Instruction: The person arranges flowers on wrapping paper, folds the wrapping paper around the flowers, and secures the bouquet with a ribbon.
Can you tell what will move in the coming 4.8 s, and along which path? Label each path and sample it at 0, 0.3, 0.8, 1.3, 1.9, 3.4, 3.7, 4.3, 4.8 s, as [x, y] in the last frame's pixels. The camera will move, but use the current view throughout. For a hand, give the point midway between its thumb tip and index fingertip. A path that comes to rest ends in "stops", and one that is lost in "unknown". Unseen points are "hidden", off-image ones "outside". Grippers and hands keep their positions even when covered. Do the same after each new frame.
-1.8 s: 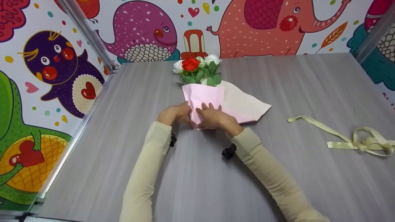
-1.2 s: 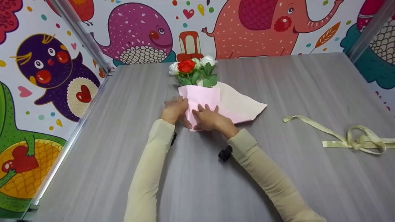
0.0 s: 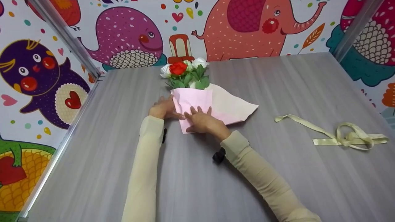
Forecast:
pink wrapping paper: [199, 107] [199, 107] [199, 107] [199, 106] [199, 106] [200, 106] [200, 105] [192, 102] [191, 102]
left hand: [179, 110] [181, 112] [189, 107] [196, 114] [199, 118] [206, 123] [208, 122] [201, 121] [194, 126]

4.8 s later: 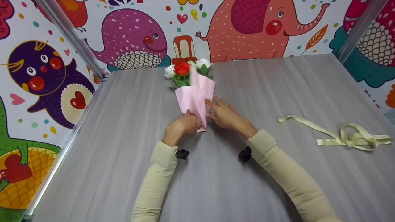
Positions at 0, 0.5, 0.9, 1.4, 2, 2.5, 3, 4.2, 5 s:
left hand: [198, 126] [191, 118] [196, 117] [200, 118] stops
right hand: [205, 110] [199, 116] [199, 118] [199, 118] [201, 118] [202, 114] [202, 112] [207, 105] [207, 101]

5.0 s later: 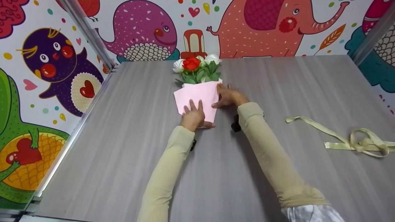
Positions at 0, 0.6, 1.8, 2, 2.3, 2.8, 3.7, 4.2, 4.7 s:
right hand: [215, 97] [217, 92] [210, 106] [213, 103] [219, 94] stops

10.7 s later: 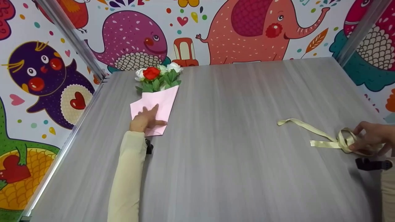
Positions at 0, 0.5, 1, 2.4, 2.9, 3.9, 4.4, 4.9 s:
pale yellow satin ribbon: hidden hidden [317, 125] [236, 107] [228, 98] [227, 101] [227, 107] [216, 112]
left hand: [161, 116] [168, 108] [176, 112] [236, 109] [220, 94] [220, 104] [222, 109] [198, 117]

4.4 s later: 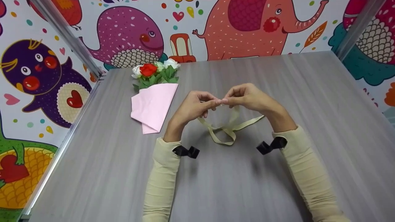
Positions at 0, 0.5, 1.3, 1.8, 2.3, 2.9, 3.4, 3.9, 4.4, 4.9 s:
pale yellow satin ribbon: [223, 104] [213, 109] [201, 121] [203, 124] [200, 124] [200, 125] [204, 130] [212, 133] stops
left hand: [219, 106] [194, 114] [147, 130] [133, 134] [123, 132] [111, 138] [108, 140] [106, 141] [100, 144] [103, 139]
right hand: [223, 106] [231, 110] [259, 119] [275, 123] [278, 122] [282, 121] [296, 127] [316, 131] [319, 134] [311, 135]

